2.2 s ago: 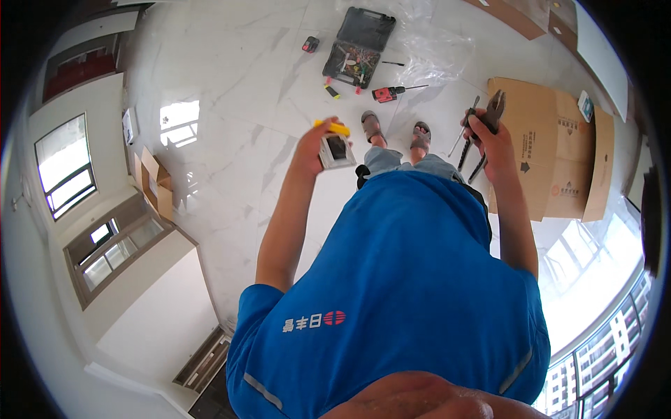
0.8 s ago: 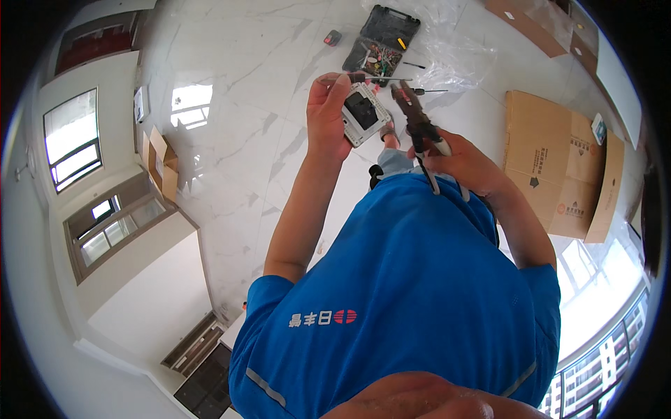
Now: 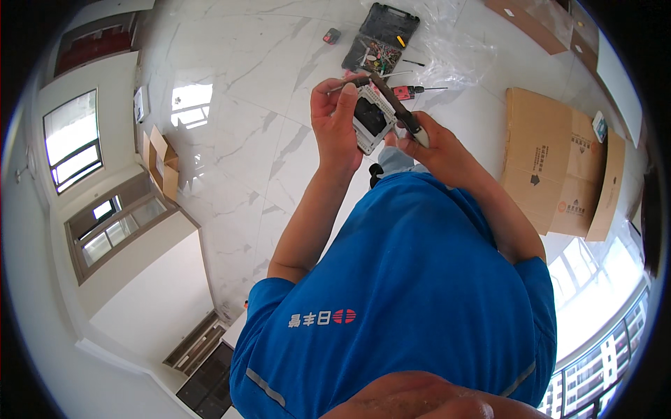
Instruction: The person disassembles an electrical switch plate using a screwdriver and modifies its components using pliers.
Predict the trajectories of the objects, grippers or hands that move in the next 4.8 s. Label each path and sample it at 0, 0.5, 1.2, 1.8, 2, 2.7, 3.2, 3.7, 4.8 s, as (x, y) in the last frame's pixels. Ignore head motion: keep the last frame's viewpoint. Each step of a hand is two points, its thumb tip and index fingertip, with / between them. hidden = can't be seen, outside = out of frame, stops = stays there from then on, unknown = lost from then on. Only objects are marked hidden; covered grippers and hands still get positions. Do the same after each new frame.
square switch socket plate: (370, 116) (371, 117) (374, 126) (375, 127) (375, 130) (362, 122) (350, 122) (346, 111) (347, 101)
combination pliers: (405, 115) (405, 117) (402, 130) (405, 129) (409, 125) (440, 127) (450, 127) (453, 133) (453, 133)
thin screwdriver with black grip: (365, 81) (367, 82) (363, 90) (367, 89) (375, 86) (412, 89) (421, 88) (419, 97) (411, 97)
left hand: (350, 87)/(342, 82) (350, 88)/(343, 84) (359, 94)/(348, 90) (362, 94)/(353, 90) (362, 98)/(361, 92) (322, 101)/(351, 73) (340, 129)/(357, 81) (322, 126)/(338, 96) (335, 118)/(345, 89)
right hand: (399, 140)/(406, 117) (401, 145)/(402, 124) (398, 147)/(390, 146) (397, 151)/(397, 152) (407, 152)/(401, 148) (437, 150)/(434, 142) (443, 148)/(441, 140) (449, 155)/(443, 141) (455, 156)/(452, 131)

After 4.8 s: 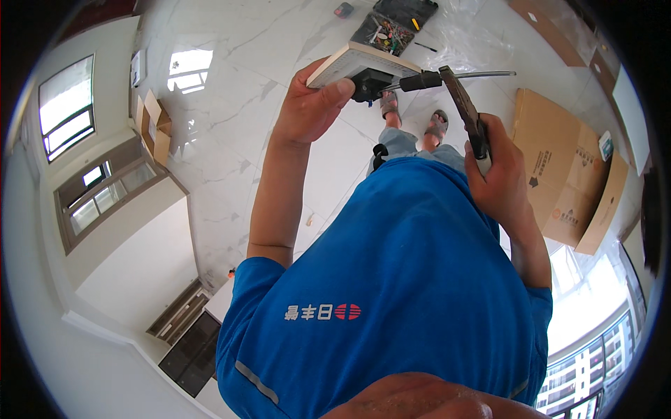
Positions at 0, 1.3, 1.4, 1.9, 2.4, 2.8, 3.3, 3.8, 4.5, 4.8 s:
square switch socket plate: (364, 72) (378, 98) (376, 97) (356, 78) (341, 83) (357, 96) (377, 134) (390, 128) (362, 145) (358, 151)
combination pliers: (473, 125) (453, 132) (452, 131) (452, 107) (440, 117) (440, 119) (486, 121) (448, 120) (484, 120) (448, 122)
thin screwdriver with black grip: (433, 79) (423, 86) (421, 85) (421, 58) (408, 68) (407, 74) (468, 70) (416, 74) (408, 120) (400, 136)
left hand: (349, 88)/(363, 60) (359, 76)/(380, 72) (359, 73)/(379, 73) (340, 73)/(352, 39) (321, 72)/(340, 37) (327, 62)/(367, 48) (363, 99)/(379, 96) (386, 85)/(391, 89) (378, 98)/(384, 105) (376, 106)/(380, 116)
right hand: (472, 149)/(473, 122) (449, 162)/(453, 134) (447, 159)/(451, 135) (445, 137)/(445, 123) (436, 151)/(432, 130) (438, 149)/(439, 123) (473, 144)/(468, 133) (441, 149)/(434, 136) (488, 139)/(482, 110) (460, 137)/(446, 122)

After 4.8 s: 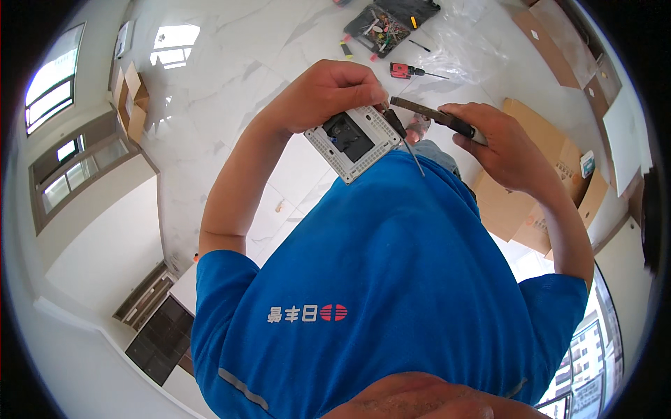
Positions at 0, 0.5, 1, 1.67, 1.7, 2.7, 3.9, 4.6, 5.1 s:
square switch socket plate: (352, 138) (348, 132) (345, 121) (369, 134) (368, 133) (319, 78) (313, 83) (317, 97) (296, 97)
combination pliers: (449, 120) (438, 121) (446, 110) (434, 91) (433, 90) (499, 90) (586, 156) (467, 96) (613, 161)
thin screwdriver with black grip: (398, 128) (395, 109) (379, 89) (395, 101) (392, 96) (370, 40) (360, 36) (363, 40) (342, 43)
left hand: (379, 93)/(380, 105) (366, 84)/(370, 93) (340, 70)/(353, 78) (365, 82)/(387, 90) (366, 79)/(388, 87) (340, 36)/(361, 32) (332, 25)/(341, 31) (338, 24)/(349, 33) (306, 35)/(321, 40)
right hand: (459, 137)/(446, 120) (444, 147)/(434, 123) (441, 135)/(434, 119) (425, 113)/(420, 95) (425, 114)/(420, 94) (473, 103)/(506, 48) (525, 113)/(557, 114) (551, 132)/(533, 81) (524, 135)/(549, 110)

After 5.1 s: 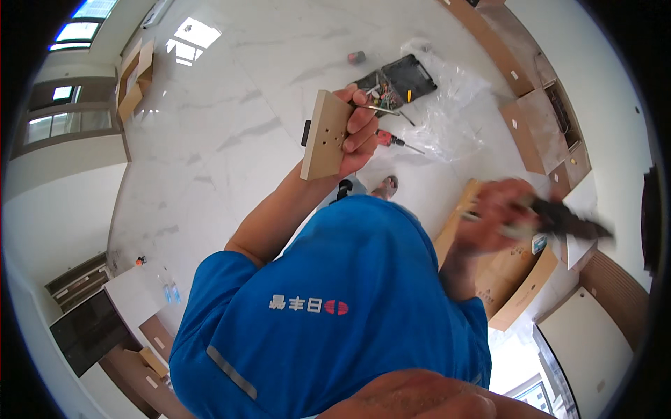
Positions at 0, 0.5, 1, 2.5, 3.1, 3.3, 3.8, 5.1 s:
square switch socket plate: (325, 135) (346, 145) (340, 167) (354, 190) (341, 197) (341, 199) (350, 199) (367, 165)
combination pliers: (546, 218) (415, 149) (523, 200) (427, 197) (425, 200) (417, 203) (413, 206) (431, 234)
thin screwdriver with black grip: (373, 108) (389, 113) (367, 114) (385, 139) (381, 158) (382, 161) (385, 157) (406, 189)
left hand: (350, 91)/(362, 101) (368, 93)/(381, 103) (367, 92)/(383, 119) (379, 131)/(386, 130) (378, 154)/(386, 153) (379, 156)/(388, 156) (387, 150)/(389, 152) (364, 132)/(383, 140)
right hand: (479, 201)/(501, 184) (412, 173)/(416, 155) (473, 181)/(504, 171) (431, 221)/(426, 202) (430, 221)/(424, 192) (424, 225)/(419, 196) (419, 224)/(403, 220) (426, 253)/(426, 245)

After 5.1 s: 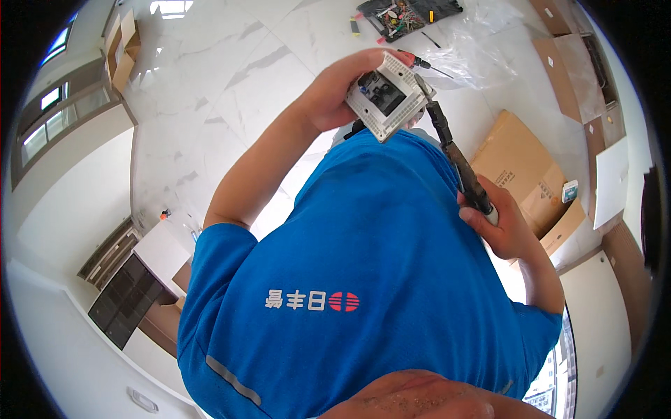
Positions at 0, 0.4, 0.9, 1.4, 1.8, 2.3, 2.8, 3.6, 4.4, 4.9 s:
square switch socket plate: (389, 96) (386, 91) (382, 84) (381, 82) (382, 74) (391, 63) (394, 64) (384, 78) (376, 83) (365, 66)
combination pliers: (472, 189) (455, 193) (449, 190) (446, 192) (444, 184) (447, 180) (446, 184) (435, 193) (437, 195) (449, 186)
thin screwdriver with black grip: (441, 128) (417, 130) (408, 128) (400, 126) (400, 122) (407, 116) (403, 122) (392, 133) (391, 136) (400, 123)
left hand: (381, 54)/(409, 64) (392, 48)/(398, 57) (386, 51)/(388, 64) (387, 48)/(387, 55) (372, 34)/(384, 51) (370, 26)/(397, 34) (369, 19)/(384, 42) (372, 27)/(380, 54) (393, 50)/(390, 62) (362, 20)/(394, 40)
right hand: (464, 214)/(465, 201) (458, 226)/(451, 220) (449, 222)/(442, 217) (444, 221)/(439, 217) (449, 218)/(438, 214) (461, 205)/(439, 207) (450, 222)/(436, 212) (440, 226)/(430, 218) (445, 226)/(433, 219) (457, 218)/(442, 206)

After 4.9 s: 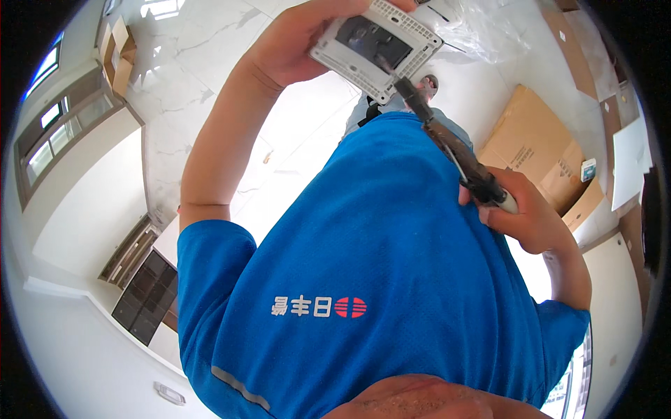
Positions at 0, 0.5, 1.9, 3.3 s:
square switch socket plate: (376, 46) outside (421, 62) (307, 44)
combination pliers: (477, 178) (473, 149) (483, 157) (334, 36)
thin screwdriver with black grip: (420, 108) (422, 55) (494, 76) (300, 20)
left hand: outside/(406, 16) outside (416, 23)/(449, 21) (307, 18)/(316, 17)
right hand: (486, 213)/(470, 199) (483, 204)/(450, 189) (483, 195)/(471, 181) (327, 42)/(335, 32)

